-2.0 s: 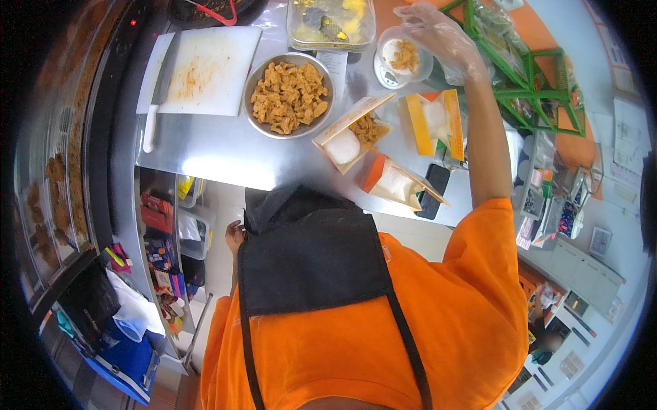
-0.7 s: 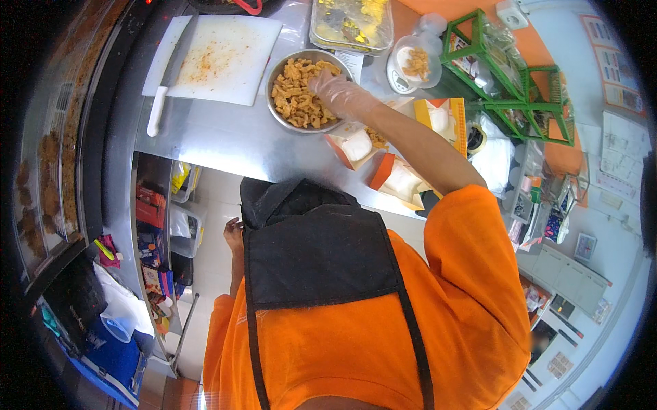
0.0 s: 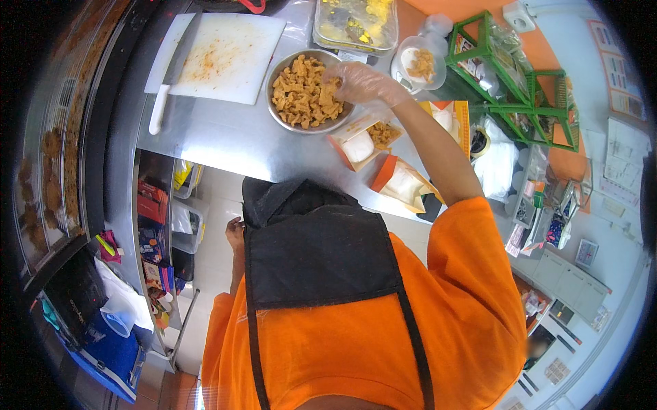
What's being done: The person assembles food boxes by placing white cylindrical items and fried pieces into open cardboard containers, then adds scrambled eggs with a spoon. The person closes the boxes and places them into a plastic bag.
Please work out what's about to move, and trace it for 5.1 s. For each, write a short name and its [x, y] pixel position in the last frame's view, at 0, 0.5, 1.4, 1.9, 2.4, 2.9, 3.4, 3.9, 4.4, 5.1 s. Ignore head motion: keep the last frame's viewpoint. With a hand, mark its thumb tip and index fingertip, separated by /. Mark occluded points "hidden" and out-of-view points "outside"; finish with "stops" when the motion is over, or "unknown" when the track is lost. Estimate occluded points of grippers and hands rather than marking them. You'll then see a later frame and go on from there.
left hand: [238, 222]/[240, 217] [236, 219]/[237, 215] [235, 222]/[236, 217] [236, 222]/[238, 219] [238, 224]/[238, 220] [235, 221]/[236, 217] [235, 218]/[235, 214] [237, 220]/[237, 216] [234, 219]/[235, 215] [398, 149]/[406, 143]
right hand: [340, 92]/[329, 79] [344, 91]/[335, 80] [428, 56]/[423, 45] [434, 55]/[434, 48] [430, 48]/[433, 44] [384, 46]/[381, 36] [334, 75]/[330, 70] [431, 54]/[432, 48] [461, 61]/[462, 52] [443, 137]/[443, 134]

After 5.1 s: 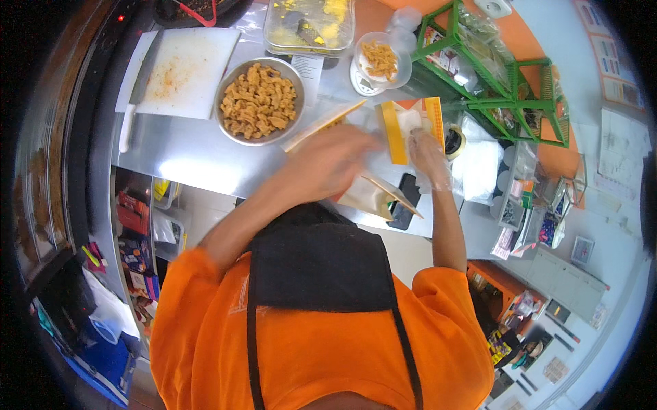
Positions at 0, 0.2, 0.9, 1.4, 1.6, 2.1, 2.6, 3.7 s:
handful of fried pieces: [379, 59] [379, 59] [369, 56] [366, 56] [372, 55] [421, 111] [406, 147] [410, 146]
left hand: [346, 157]/[355, 150] [409, 159]/[408, 158] [399, 165]/[397, 161] [399, 169]/[400, 160] [399, 167]/[400, 158] [393, 166]/[399, 158] [392, 160]/[393, 156] [343, 193]/[344, 171]
right hand: [412, 139]/[413, 135] [417, 140]/[415, 132] [370, 68]/[365, 42] [368, 65]/[359, 45] [371, 60]/[364, 42] [413, 113]/[413, 94] [410, 153]/[399, 138] [383, 98]/[373, 83]

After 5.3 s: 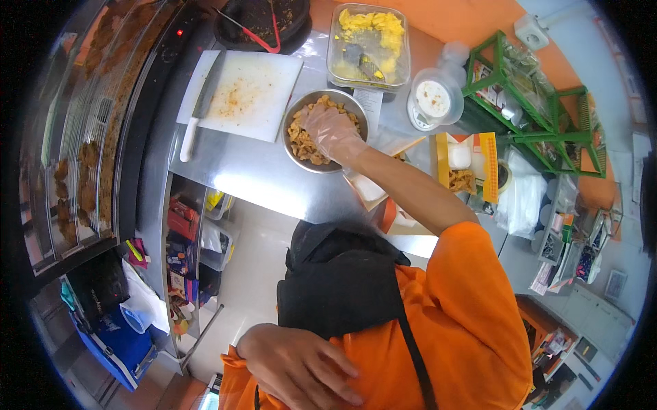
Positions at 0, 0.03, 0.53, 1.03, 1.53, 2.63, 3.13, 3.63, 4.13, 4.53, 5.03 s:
steel bowl of fried pieces: [324, 130] [324, 130] [324, 130] [306, 141] [310, 138] [313, 135] stops
left hand: [292, 408]/outside [287, 403]/[314, 408] [283, 233]/[287, 224] [297, 188]/[280, 176] [304, 181]/[284, 170] [307, 179]/[288, 165] [302, 181]/[287, 168] [305, 181]/[289, 167] [310, 178]/[290, 164] stops
right hand: [325, 135]/[313, 117] [325, 135]/[312, 117] [324, 157]/[312, 111] [310, 162]/[289, 122] [312, 146]/[298, 120] [308, 136]/[297, 121] [317, 128]/[308, 100] [316, 144]/[308, 113] [305, 156]/[299, 126] [310, 145]/[300, 128] [312, 141]/[299, 115]

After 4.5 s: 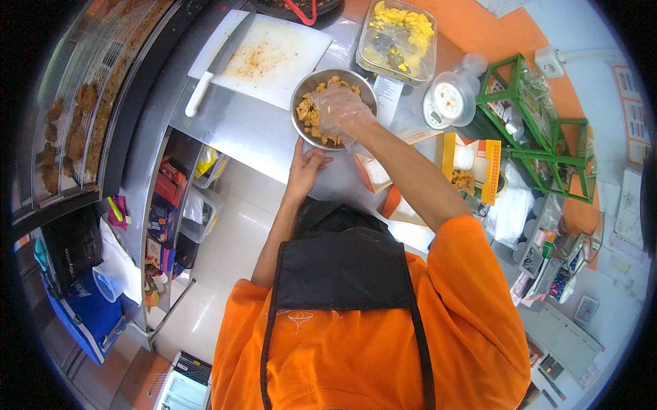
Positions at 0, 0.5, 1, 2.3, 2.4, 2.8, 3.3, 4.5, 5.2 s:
handful of fried pieces: hidden hidden [346, 90] [446, 100] stops
left hand: [321, 153]/[301, 136] [321, 152]/[302, 134] [318, 150]/[302, 136] [309, 157]/[295, 144] [315, 155]/[300, 141] [325, 148]/[309, 134] [327, 148]/[313, 134] [299, 163]/[291, 149] [298, 163]/[291, 148]
right hand: [327, 120]/[319, 101] [332, 115]/[323, 88] [340, 107]/[338, 80] [431, 91]/[428, 71] [378, 100]/[375, 75] [338, 121]/[330, 100] [335, 122]/[327, 110] [449, 97]/[453, 88] [465, 94]/[464, 92]

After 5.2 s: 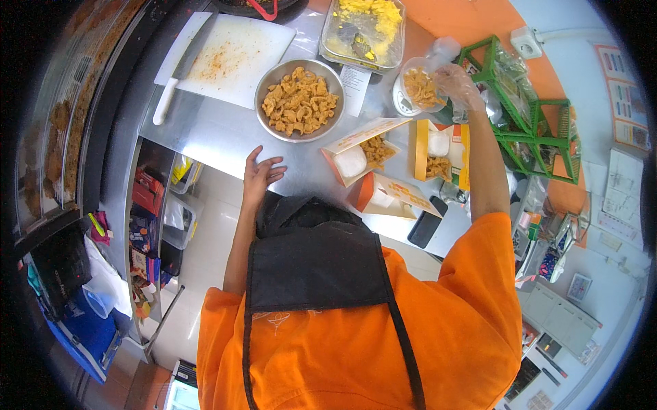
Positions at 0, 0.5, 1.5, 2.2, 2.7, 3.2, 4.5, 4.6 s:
right hand: [437, 79]/[436, 77] [436, 77]/[437, 74] [433, 80]/[435, 84] [423, 93]/[422, 83] [435, 87]/[431, 81] [332, 88]/[331, 72] [417, 96]/[408, 73] [414, 92]/[408, 70]

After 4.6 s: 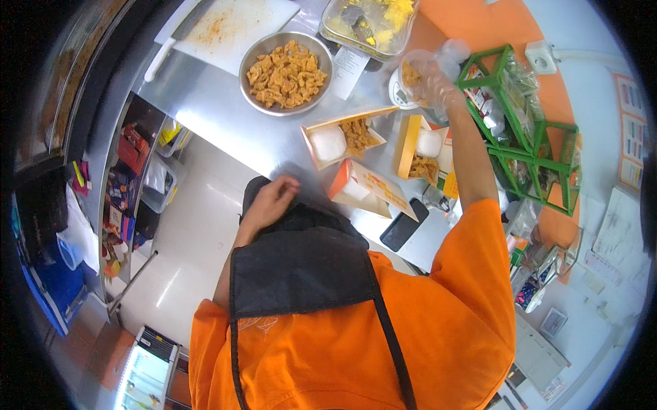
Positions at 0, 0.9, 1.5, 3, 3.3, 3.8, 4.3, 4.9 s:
orange-sided cardboard food box: [365, 189] [364, 188] [364, 183] [364, 171] [364, 170] [365, 170] [369, 170] [365, 183]
handful of fried pieces: [412, 75] [407, 73] [421, 76] [458, 104] [439, 208] [388, 188] [378, 193] [378, 193]
small pinch of fried bits: hidden hidden hidden [413, 82] [413, 82] [413, 82] [413, 82] [403, 71]
left hand: [294, 190]/[295, 184] [331, 191]/[338, 159] [390, 223]/[384, 202] [386, 212]/[394, 195] [387, 214]/[392, 199] [383, 218]/[381, 215] [384, 219]/[386, 210] [387, 221]/[387, 216]
right hand: [413, 87]/[411, 63] [404, 80]/[408, 59] [425, 69]/[427, 55] [465, 97]/[455, 78] [461, 209]/[439, 174] [380, 192]/[384, 174] [399, 206]/[396, 189] [406, 78]/[402, 63]

